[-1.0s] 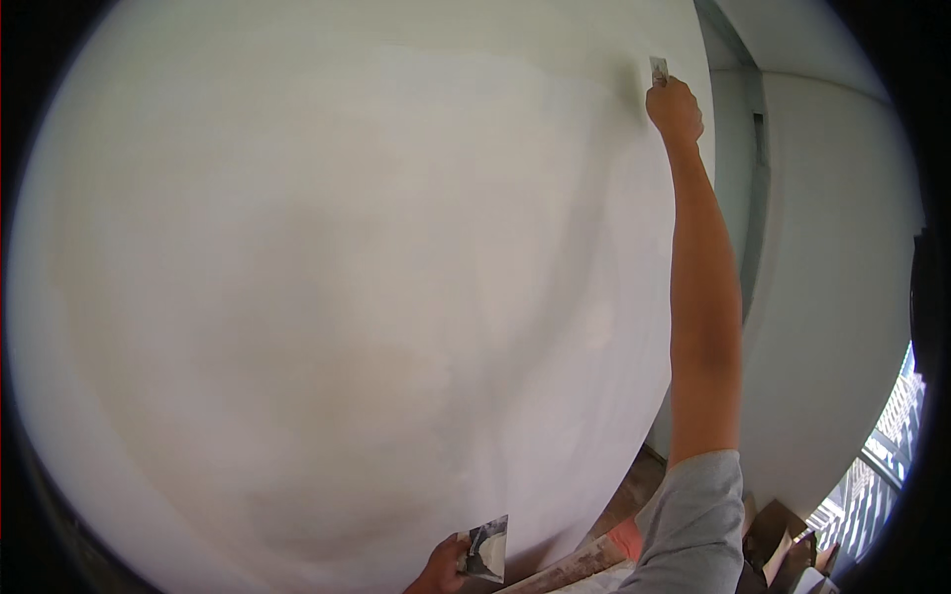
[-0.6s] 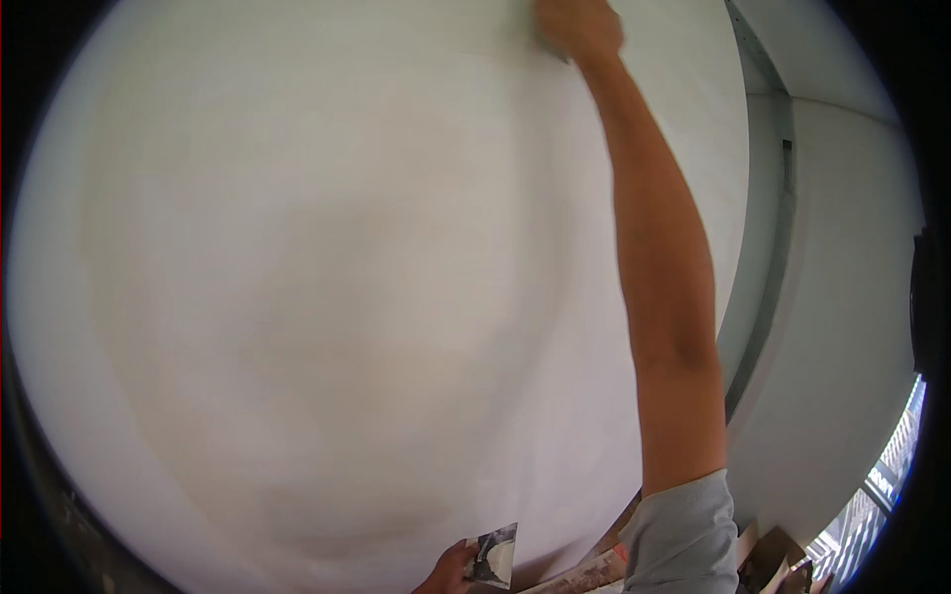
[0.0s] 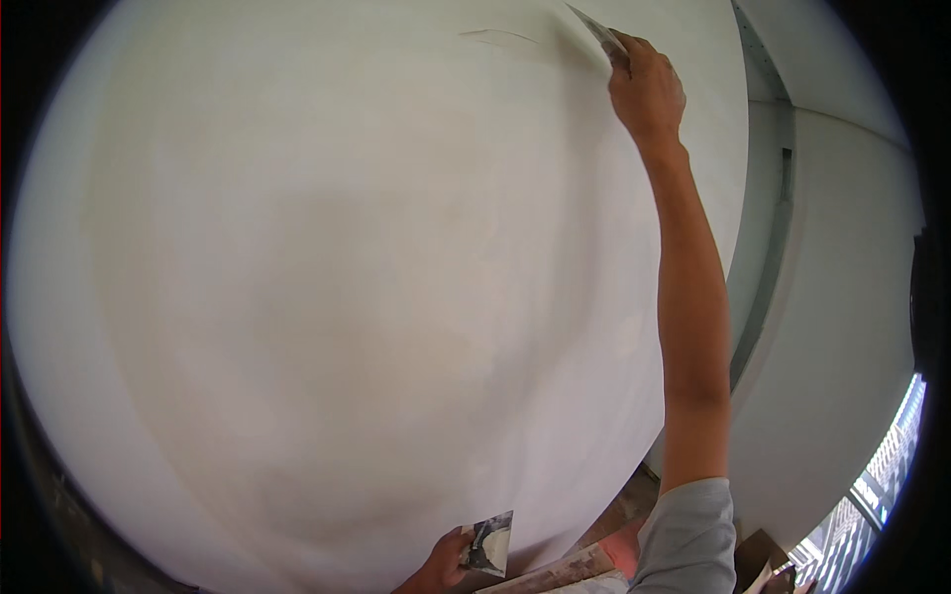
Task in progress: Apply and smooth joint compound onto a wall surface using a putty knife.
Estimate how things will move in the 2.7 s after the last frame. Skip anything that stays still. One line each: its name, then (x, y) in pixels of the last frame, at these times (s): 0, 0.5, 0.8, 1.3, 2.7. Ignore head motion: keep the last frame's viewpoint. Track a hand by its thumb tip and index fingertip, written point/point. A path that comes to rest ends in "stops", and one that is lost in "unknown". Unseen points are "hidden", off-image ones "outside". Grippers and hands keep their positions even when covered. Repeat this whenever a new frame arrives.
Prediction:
metal putty knife: (603, 37) (550, 83) (700, 126) (712, 155) (635, 117)
right hand: (605, 46)/(598, 28) (585, 99)/(569, 84) (692, 133)/(692, 134) (709, 157)/(706, 163) (637, 113)/(643, 129)

